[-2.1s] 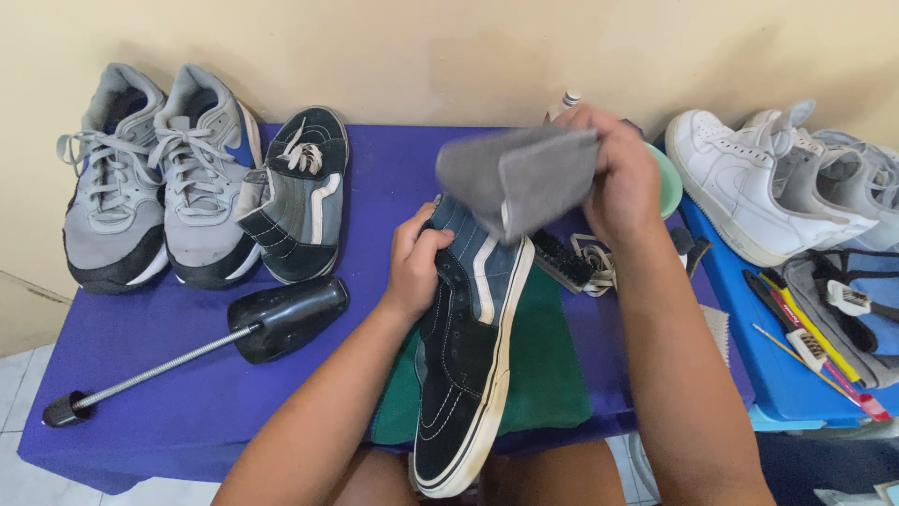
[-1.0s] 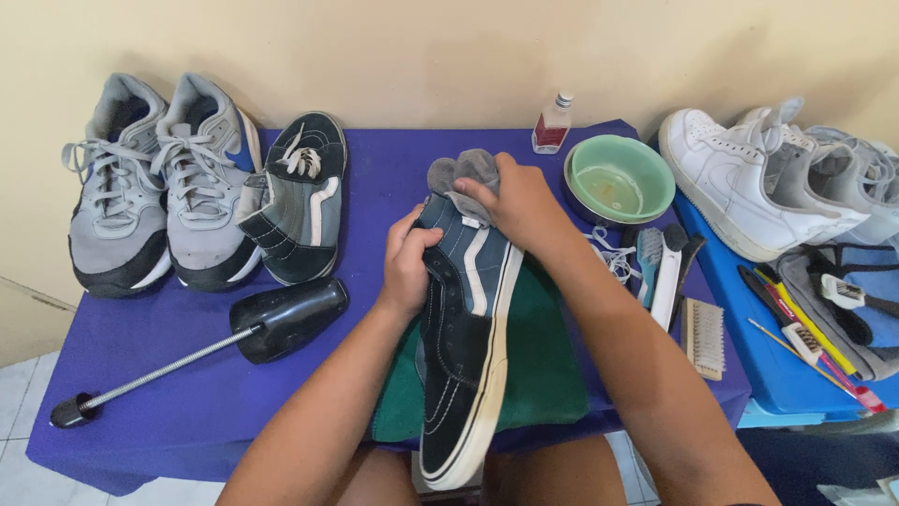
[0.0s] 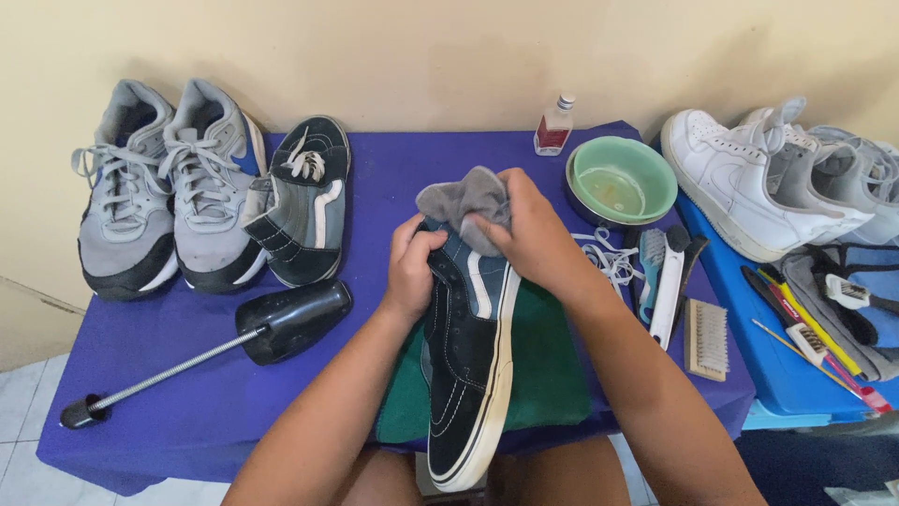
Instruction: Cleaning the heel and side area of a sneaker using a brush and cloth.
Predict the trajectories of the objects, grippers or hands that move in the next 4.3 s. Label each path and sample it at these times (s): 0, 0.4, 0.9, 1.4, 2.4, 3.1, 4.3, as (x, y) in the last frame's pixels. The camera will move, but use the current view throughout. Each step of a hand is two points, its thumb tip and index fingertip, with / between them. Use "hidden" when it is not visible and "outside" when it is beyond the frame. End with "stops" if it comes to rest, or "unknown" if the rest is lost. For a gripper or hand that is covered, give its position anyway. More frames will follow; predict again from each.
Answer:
gray cloth: (468, 205) (485, 165) (451, 169) stops
wooden brush with black bristles: (555, 261) (555, 261) (555, 261) (555, 261) (566, 193) (630, 146) (617, 173)
right hand: (472, 219)/(492, 184) (490, 138)/(530, 141) (497, 189)/(486, 178) (505, 224)/(488, 187) (550, 212)/(588, 149) (612, 158)/(650, 121) (611, 186)/(625, 158)

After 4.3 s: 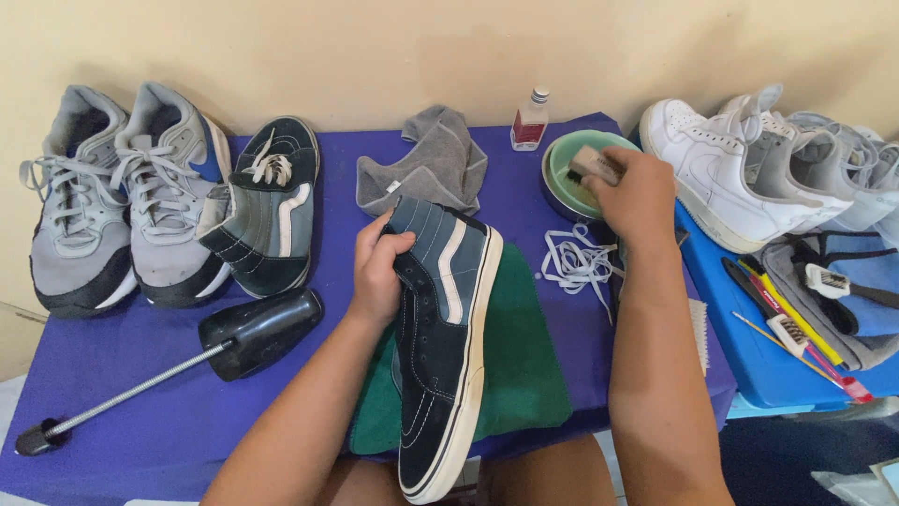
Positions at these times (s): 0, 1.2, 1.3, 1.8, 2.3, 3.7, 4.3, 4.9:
wooden brush with black bristles: (593, 167) (608, 143) (607, 146) (604, 146) (604, 142) (467, 293) (485, 267) (480, 256)
right hand: (589, 180)/(602, 151) (594, 153)/(646, 109) (596, 151)/(622, 127) (592, 153)/(618, 129) (593, 146)/(620, 121) (459, 321)/(441, 302) (469, 288)/(461, 269) (464, 276)/(454, 251)

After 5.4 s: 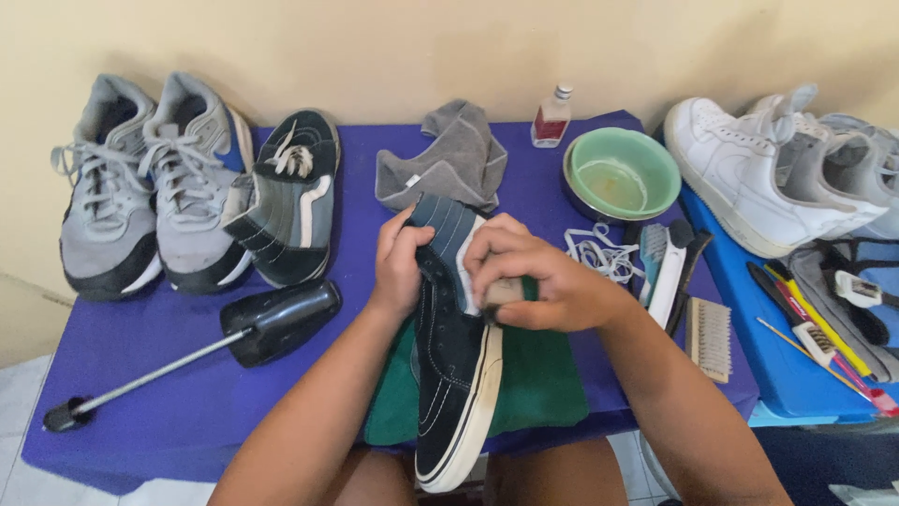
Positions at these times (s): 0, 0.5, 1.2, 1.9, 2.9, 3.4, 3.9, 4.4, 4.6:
wooden brush with black bristles: (501, 288) (501, 248) (499, 287) (497, 230) (490, 284) (497, 276) (493, 278) (511, 256) (518, 230)
right hand: (488, 320)/(475, 309) (475, 267)/(470, 240) (476, 322)/(465, 311) (474, 248)/(471, 220) (479, 312)/(463, 298) (477, 308)/(457, 293) (472, 312)/(455, 302) (491, 271)/(477, 259) (495, 258)/(482, 240)

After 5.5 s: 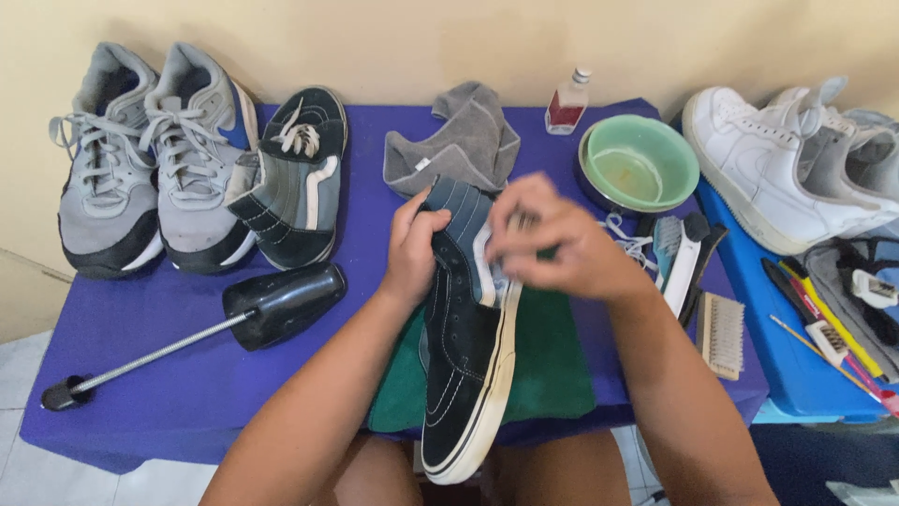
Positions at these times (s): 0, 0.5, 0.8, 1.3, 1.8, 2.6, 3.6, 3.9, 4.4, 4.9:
wooden brush with black bristles: (518, 236) (515, 238) (534, 218) (514, 259) (525, 247) (541, 204) (527, 203) (537, 225) (540, 208) (528, 249)
right hand: (497, 270)/(484, 258) (487, 271)/(473, 259) (505, 248)/(494, 236) (499, 301)/(484, 291) (507, 286)/(492, 278) (519, 227)/(508, 211) (506, 204)/(499, 187) (524, 234)/(509, 231) (524, 200)/(515, 205) (504, 260)/(498, 254)

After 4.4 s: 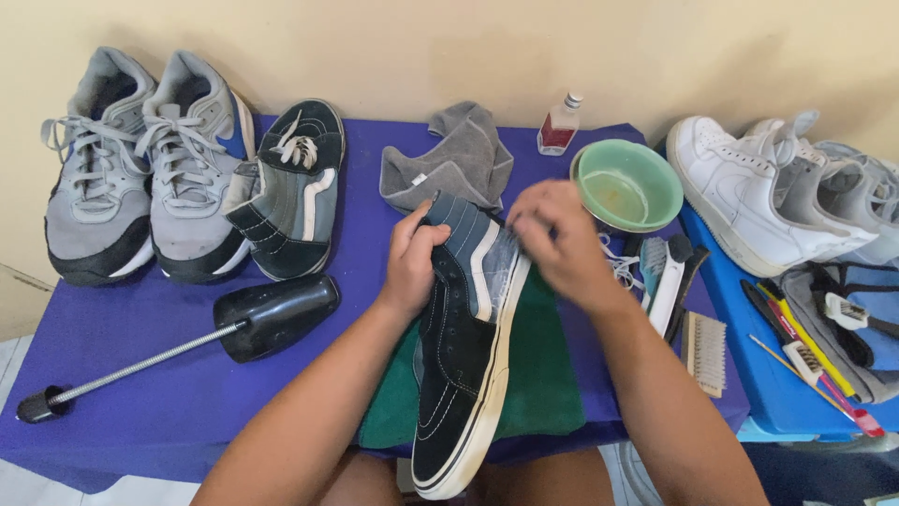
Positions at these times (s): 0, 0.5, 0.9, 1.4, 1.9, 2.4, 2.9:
wooden brush with black bristles: (532, 228) (521, 266) (539, 231) (498, 289) (495, 279) (492, 288) (480, 310)
right hand: (518, 219)/(508, 224) (498, 277)/(492, 271) (529, 228)/(515, 225) (474, 311)/(469, 302) (473, 295)/(472, 291) (473, 304)/(469, 299) (453, 334)/(449, 322)

